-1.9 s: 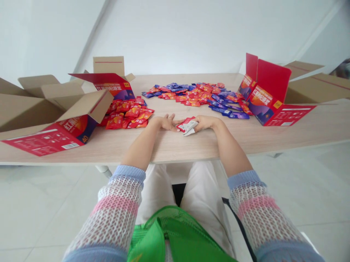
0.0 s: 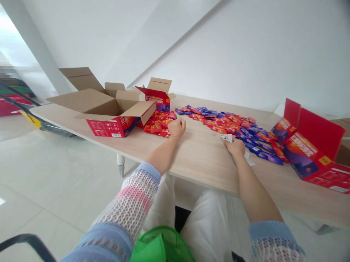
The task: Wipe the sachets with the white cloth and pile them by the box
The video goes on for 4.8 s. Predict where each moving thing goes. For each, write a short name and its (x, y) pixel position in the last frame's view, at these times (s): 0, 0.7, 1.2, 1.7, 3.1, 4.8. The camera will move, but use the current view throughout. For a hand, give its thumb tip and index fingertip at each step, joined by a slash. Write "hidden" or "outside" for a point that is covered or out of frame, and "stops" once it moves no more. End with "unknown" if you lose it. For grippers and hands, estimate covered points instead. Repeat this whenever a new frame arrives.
white cloth: (229, 138) (228, 137) (215, 138) (214, 138) (199, 142) (200, 140)
left hand: (181, 119)/(182, 123) (202, 137)/(199, 137) (210, 127)/(211, 120) (208, 127)/(206, 123) (193, 148)/(196, 144) unknown
right hand: (225, 141)/(228, 141) (224, 139)/(226, 139) (213, 140)/(214, 140) (213, 140)/(214, 139) (200, 145)/(199, 138) (202, 144)/(200, 139)

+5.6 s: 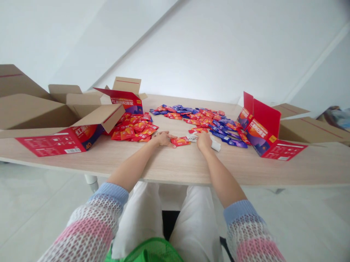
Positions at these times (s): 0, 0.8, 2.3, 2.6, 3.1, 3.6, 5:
white cloth: (194, 138) (176, 141) (192, 135) (178, 142) (194, 136) (182, 138) (177, 142)
red sachet: (180, 141) (173, 143) (182, 141) (173, 144) (182, 142) (178, 143) (176, 147)
right hand: (197, 137)/(194, 135) (179, 142)/(173, 140) (195, 135)/(194, 131) (181, 141)/(180, 135) (200, 136)/(198, 136) (185, 137)/(185, 132) (179, 142)/(178, 137)

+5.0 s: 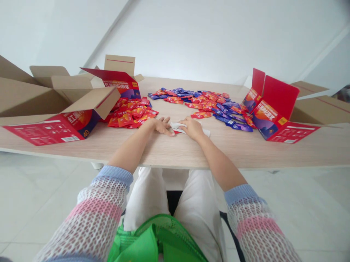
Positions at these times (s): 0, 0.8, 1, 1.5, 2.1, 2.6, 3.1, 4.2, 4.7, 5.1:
white cloth: (178, 127) (195, 127) (195, 127) (191, 131) (177, 133) (188, 129) (190, 123) (195, 125) (182, 132) (190, 126)
red sachet: (177, 132) (184, 128) (184, 130) (179, 126) (172, 140) (177, 135) (181, 133) (181, 132) (178, 137) (180, 133)
left hand: (172, 138)/(174, 126) (174, 137)/(175, 120) (176, 129)/(174, 120) (175, 118)/(171, 119) (170, 140)/(179, 127) (167, 143)/(181, 127) (172, 144)/(182, 125) stops
right hand: (180, 127)/(178, 122) (196, 124)/(199, 122) (196, 127)/(200, 124) (191, 131)/(195, 129) (178, 134)/(178, 130) (187, 128)/(189, 126) (189, 123)/(191, 119) (193, 124)/(196, 121) (182, 134)/(182, 129) (189, 126)/(190, 122)

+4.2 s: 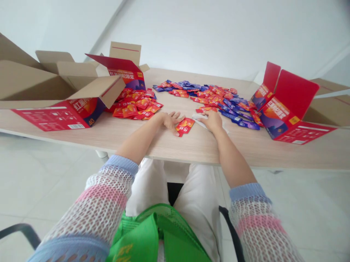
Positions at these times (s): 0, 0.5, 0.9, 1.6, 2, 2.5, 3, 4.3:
white cloth: (200, 119) (186, 125) (194, 120) (185, 124) (197, 119) (186, 122) (190, 119) (188, 117)
right hand: (198, 118)/(201, 115) (186, 127)/(186, 123) (194, 121)/(195, 116) (186, 126)/(185, 121) (195, 119)/(197, 115) (182, 131)/(180, 126) (186, 123)/(184, 121) (185, 121)/(183, 118)

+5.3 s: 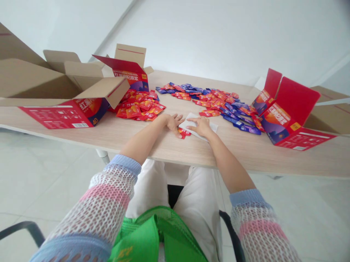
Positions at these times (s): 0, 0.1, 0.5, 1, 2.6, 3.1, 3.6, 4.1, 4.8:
white cloth: (190, 124) (191, 124) (202, 120) (190, 124) (185, 126) (199, 123) (191, 124) (187, 125) (204, 121)
left hand: (178, 139)/(186, 120) (178, 139)/(186, 119) (178, 140)/(187, 119) (177, 139)/(185, 121) (177, 139)/(183, 128) (177, 139)/(187, 119) (177, 139)/(186, 122) (177, 139)/(187, 124) (178, 139)/(187, 119)
right hand: (186, 128)/(189, 121) (187, 127)/(193, 120) (200, 122)/(204, 117) (190, 127)/(187, 124) (183, 133)/(183, 129) (196, 124)/(198, 119) (190, 124)/(192, 121) (185, 129)/(188, 127) (201, 123)/(206, 120)

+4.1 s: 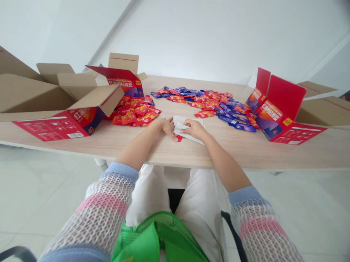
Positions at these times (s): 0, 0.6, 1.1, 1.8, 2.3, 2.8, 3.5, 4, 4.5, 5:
white cloth: (183, 127) (200, 122) (180, 126) (197, 124) (198, 123) (191, 124) (195, 121) (192, 122) (193, 122) (200, 122)
red sachet: (179, 138) (182, 130) (176, 137) (180, 131) (183, 128) (183, 128) (183, 125) (182, 126) (185, 126) (187, 125)
left hand: (174, 142)/(183, 126) (175, 142)/(183, 121) (173, 141)/(183, 123) (176, 127)/(178, 121) (181, 129)/(177, 125) (183, 133)/(184, 129) (181, 131)/(181, 123) (180, 131)/(180, 124) unknown
right hand: (181, 132)/(184, 129) (197, 124)/(201, 121) (179, 134)/(181, 131) (193, 125)/(199, 123) (194, 122)/(198, 122) (190, 116)/(188, 118) (194, 122)/(197, 119) (191, 119)/(193, 113) (192, 122)/(194, 122) (200, 118)/(202, 117)

